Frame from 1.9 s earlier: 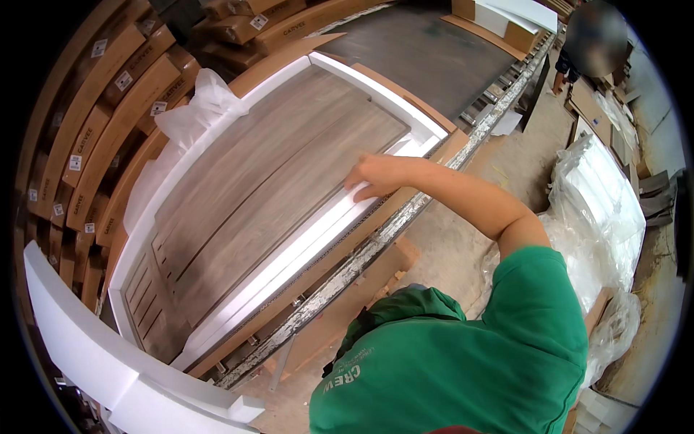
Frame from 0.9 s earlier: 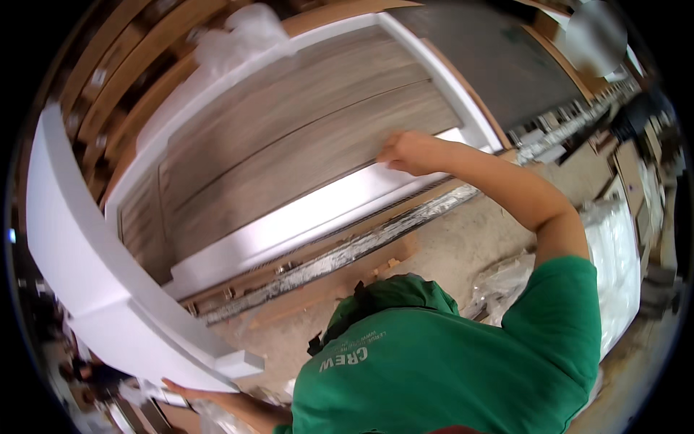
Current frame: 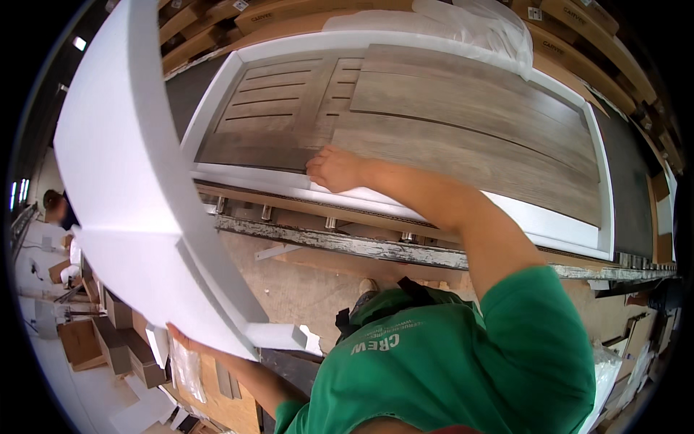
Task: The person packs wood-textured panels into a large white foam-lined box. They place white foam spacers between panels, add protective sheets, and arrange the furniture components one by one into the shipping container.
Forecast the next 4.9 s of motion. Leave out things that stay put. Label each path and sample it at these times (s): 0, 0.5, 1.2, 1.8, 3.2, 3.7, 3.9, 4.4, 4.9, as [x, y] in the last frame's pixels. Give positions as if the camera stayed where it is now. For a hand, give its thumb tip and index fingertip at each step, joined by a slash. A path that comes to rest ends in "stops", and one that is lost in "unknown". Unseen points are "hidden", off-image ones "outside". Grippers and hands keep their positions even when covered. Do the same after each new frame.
large square white foam sheet: [117, 146] [100, 175] [176, 145] [187, 93] [205, 102] [195, 107] [214, 93] [232, 72] [271, 79]
long white foam sheet: [152, 282] [146, 292] [170, 262] [164, 210] [465, 94] [495, 121] [519, 127] [547, 140] [547, 140]
thin white foam stick: [275, 336] [259, 323] [303, 304] [156, 269] [208, 182] [202, 197] [208, 187] [222, 135] [377, 93]
left hand: [171, 325]/[176, 293] [170, 327]/[170, 299] [174, 313]/[180, 288] [187, 237]/[182, 231] [166, 164]/[174, 163] [155, 181]/[164, 178] [160, 165]/[170, 161] [188, 111]/[189, 111] [219, 108]/[223, 112]
right hand: [317, 181]/[313, 176] [335, 158]/[341, 154] [359, 113]/[374, 113] [300, 256]/[265, 246] [584, 213]/[583, 210] [525, 174]/[530, 147] [562, 186]/[562, 163] [292, 152]/[285, 116] [379, 151]/[402, 135]

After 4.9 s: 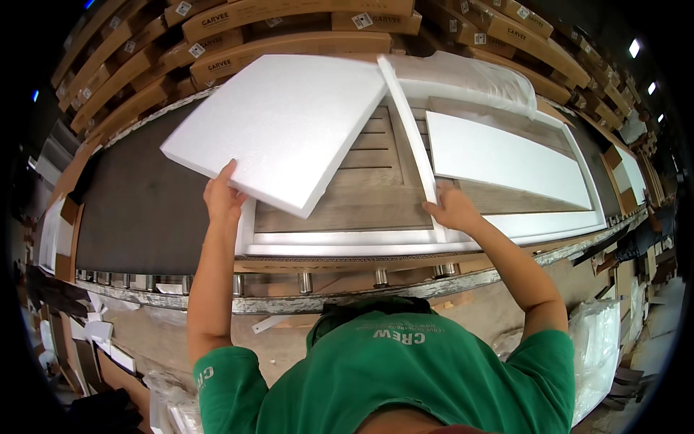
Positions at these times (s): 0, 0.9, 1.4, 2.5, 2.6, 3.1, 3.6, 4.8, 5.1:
large square white foam sheet: [282, 128] [285, 138] [318, 162] [385, 161] [382, 160] [387, 151] [387, 161] [414, 152] [429, 167]
thin white foam stick: [412, 141] [448, 150] [458, 151] [476, 162] [476, 165] [482, 164] hidden [500, 179] [500, 179]
left hand: [232, 163]/[228, 168] [284, 207]/[267, 200] [186, 171]/[184, 179] [303, 171]/[291, 162] [302, 169]/[287, 170] [307, 132]/[295, 136] [332, 161]/[322, 140] [435, 182]/[428, 154] [429, 192]/[429, 162]
right hand: [426, 198]/[438, 179] [460, 190]/[460, 188] [470, 191]/[467, 182] [479, 180]/[478, 178] [476, 180]/[481, 180] [482, 179]/[482, 166] [493, 188]/[490, 173] [473, 185]/[481, 169] [492, 207]/[499, 206]

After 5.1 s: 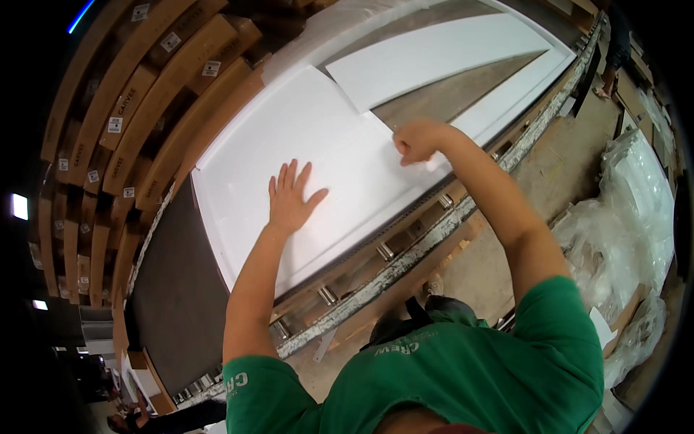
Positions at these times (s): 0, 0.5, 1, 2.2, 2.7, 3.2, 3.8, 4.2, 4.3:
large square white foam sheet: [298, 179] [319, 154] stops
long white foam sheet: [434, 56] [434, 56] [446, 51] [438, 50] [461, 47] [431, 131] hidden [203, 149] [245, 37]
translucent protective wrap sheet: [336, 24] [336, 24] [336, 24] [336, 24] [354, 28] outside [439, 57] [446, 36] [446, 36]
left hand: [324, 194]/[307, 166] [334, 177]/[314, 154] [324, 180]/[302, 166] [413, 85]/[411, 61] [459, 60]/[453, 46] [590, 378]/[587, 365] unknown
right hand: [401, 156]/[409, 148] [434, 122]/[428, 118] [480, 71]/[460, 53] outside outside outside [544, 65]/[526, 76] [569, 43]/[557, 50] outside

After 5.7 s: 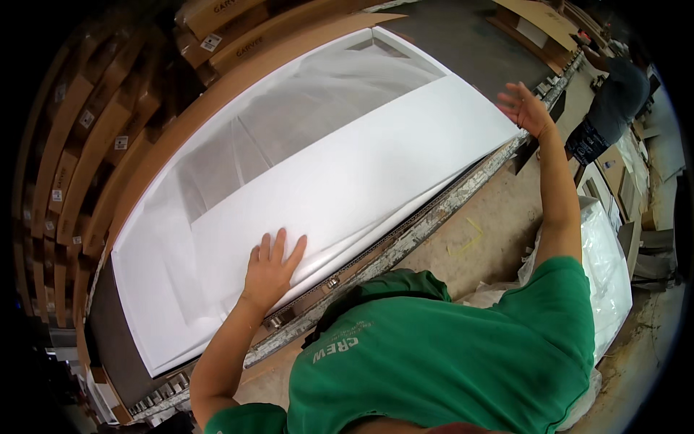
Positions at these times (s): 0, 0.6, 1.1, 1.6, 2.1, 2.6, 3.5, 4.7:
long white foam sheet: [352, 184] [345, 192] [345, 188] [361, 177] [364, 190] [377, 127] [377, 127] hidden
left hand: [277, 264]/[299, 239] [233, 243]/[209, 233] [257, 243]/[224, 235] [266, 240]/[230, 225] [268, 235]/[235, 214] [259, 214]/[230, 198] [519, 198]/[520, 191] [599, 160]/[596, 158]
right hand: [510, 89]/[499, 88] [489, 119]/[489, 115] [436, 91]/[431, 79] [452, 99]/[449, 81] [446, 114]/[449, 92] [502, 265]/[511, 260] [522, 272]/[521, 274] [600, 199]/[599, 200]

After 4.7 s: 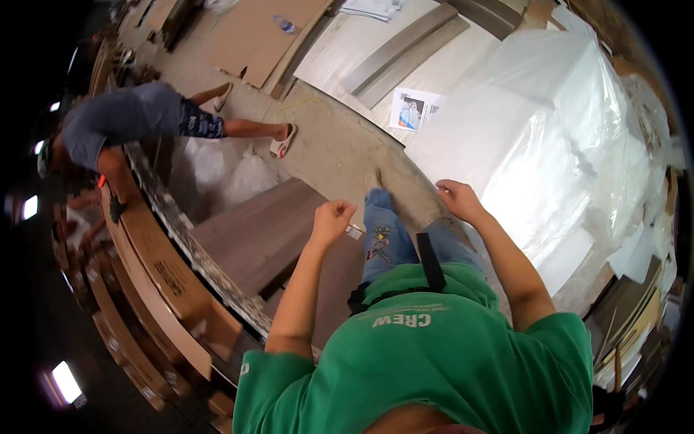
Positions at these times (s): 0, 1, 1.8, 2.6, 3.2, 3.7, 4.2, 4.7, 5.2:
stack of narrow wood-textured planks: [397, 48] [370, 74] [372, 83] [341, 104] [348, 112] [349, 111] [338, 88] [357, 29] [517, 132]
printed paper leaflet: [416, 112] [416, 112] [416, 112] [413, 110] [415, 110] [414, 111] [422, 84] [500, 160] [438, 433]
left hand: [354, 207]/[350, 208] [376, 78]/[368, 53] [353, 136]/[338, 114] [335, 139]/[334, 134] [341, 145]/[339, 139] [343, 143]/[341, 138] [324, 133]/[323, 126] [310, 88]/[312, 71] [422, 116]/[440, 96]
right hand: [441, 192]/[440, 186] [388, 165]/[391, 160] [374, 88]/[378, 95] [419, 114]/[419, 104] [417, 135]/[411, 123] [414, 137]/[412, 127] [434, 106]/[434, 109] [522, 203]/[520, 200] outside

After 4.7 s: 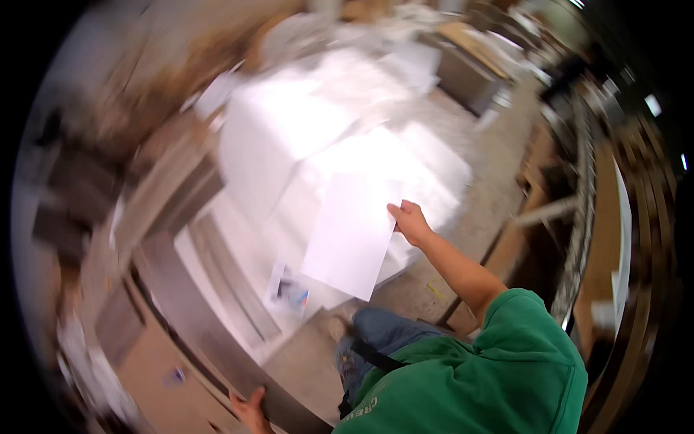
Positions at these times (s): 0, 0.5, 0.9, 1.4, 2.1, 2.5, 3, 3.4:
stack of narrow wood-textured planks: [211, 342] [314, 217] [482, 171] [544, 150] [616, 186] [623, 207] [628, 271] [619, 290]
printed paper leaflet: [352, 233] [591, 265] hidden [618, 279] [647, 223] stops
left hand: [259, 390]/[240, 382] [306, 305]/[286, 280] [467, 230]/[455, 211] [534, 162]/[528, 155] [606, 171]/[606, 178] [621, 197]/[619, 205] [627, 265]/[630, 270] [615, 269]/[621, 284]
right hand: [389, 208]/[386, 209] [592, 276]/[592, 273] unknown

